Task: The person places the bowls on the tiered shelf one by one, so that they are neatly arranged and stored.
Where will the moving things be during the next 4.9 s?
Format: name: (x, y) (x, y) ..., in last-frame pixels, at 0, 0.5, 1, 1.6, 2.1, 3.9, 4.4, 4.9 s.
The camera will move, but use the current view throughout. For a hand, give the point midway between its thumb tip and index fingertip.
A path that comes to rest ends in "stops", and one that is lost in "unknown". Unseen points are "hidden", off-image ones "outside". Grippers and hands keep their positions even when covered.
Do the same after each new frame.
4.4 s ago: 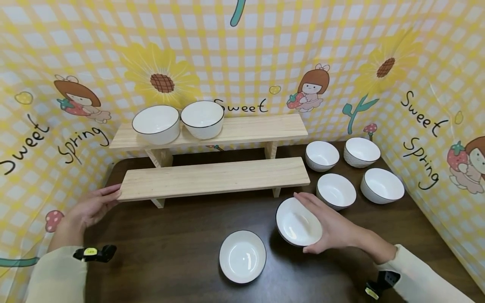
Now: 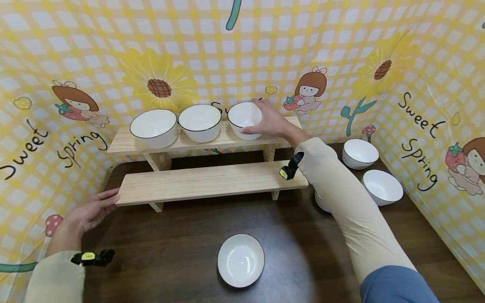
right hand: (238, 116) (235, 115) (234, 115) (239, 117) (248, 125) (264, 227) (255, 241) (247, 247)

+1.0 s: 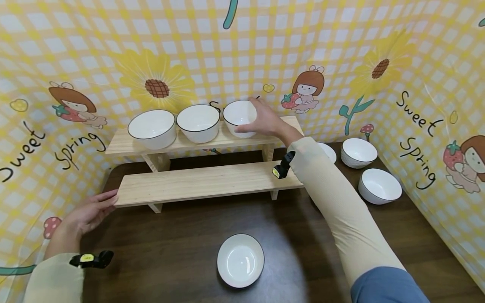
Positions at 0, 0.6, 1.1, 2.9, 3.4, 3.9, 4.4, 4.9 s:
right hand: (232, 115) (237, 117) (246, 125) (263, 227) (254, 241) (247, 247) (239, 255) (236, 258)

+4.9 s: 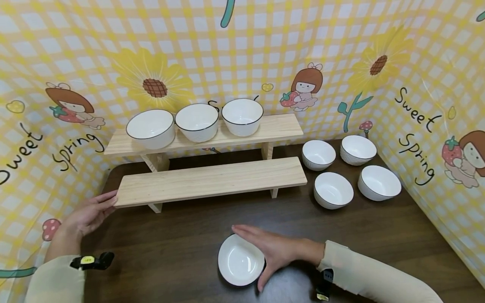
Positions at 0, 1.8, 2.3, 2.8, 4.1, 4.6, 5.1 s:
white bowl with dark rim: (241, 259) (243, 258) (249, 251) (253, 244) (272, 204) (280, 181) (286, 159)
right hand: (237, 257) (234, 255) (240, 248) (244, 241) (263, 202) (271, 179) (277, 157)

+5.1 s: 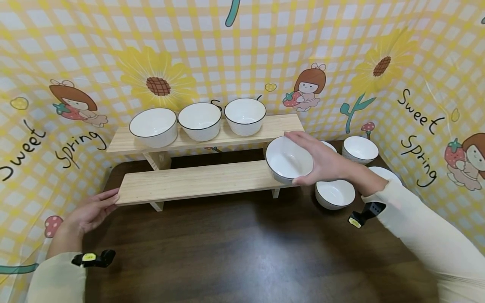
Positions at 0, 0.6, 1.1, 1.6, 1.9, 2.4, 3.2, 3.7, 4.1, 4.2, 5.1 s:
white bowl with dark rim: (289, 159) (291, 134) (287, 122) (288, 118) (287, 118) (285, 117) stops
right hand: (279, 157) (281, 131) (279, 118) (280, 113) (280, 112) (277, 111) (275, 109) (275, 109) (275, 108) (275, 108) (280, 109)

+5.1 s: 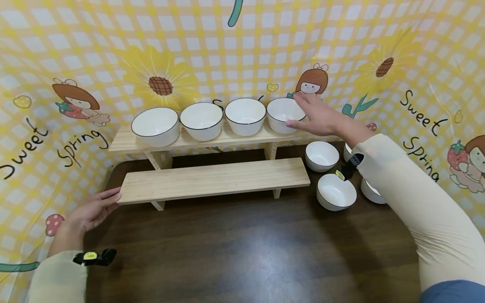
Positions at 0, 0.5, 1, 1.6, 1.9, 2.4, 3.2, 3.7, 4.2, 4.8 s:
right hand: (282, 109) (286, 126) (300, 141) (317, 153) (327, 157) (344, 162) (376, 168) (378, 176) (373, 179) (372, 179)

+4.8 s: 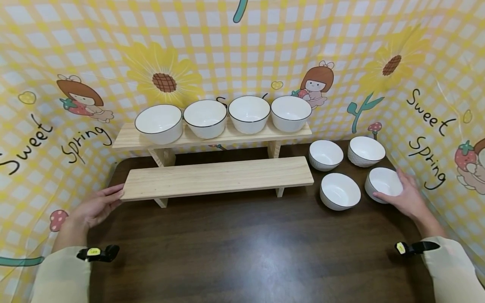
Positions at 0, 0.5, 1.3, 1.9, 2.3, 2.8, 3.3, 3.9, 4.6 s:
white bowl with dark rim: (384, 185) (384, 186) (388, 183) (379, 178) (367, 177) (347, 176) (328, 177) (300, 180) (269, 177)
right hand: (376, 179) (376, 178) (378, 177) (368, 174) (354, 173) (335, 173) (315, 174) (288, 176) (259, 173)

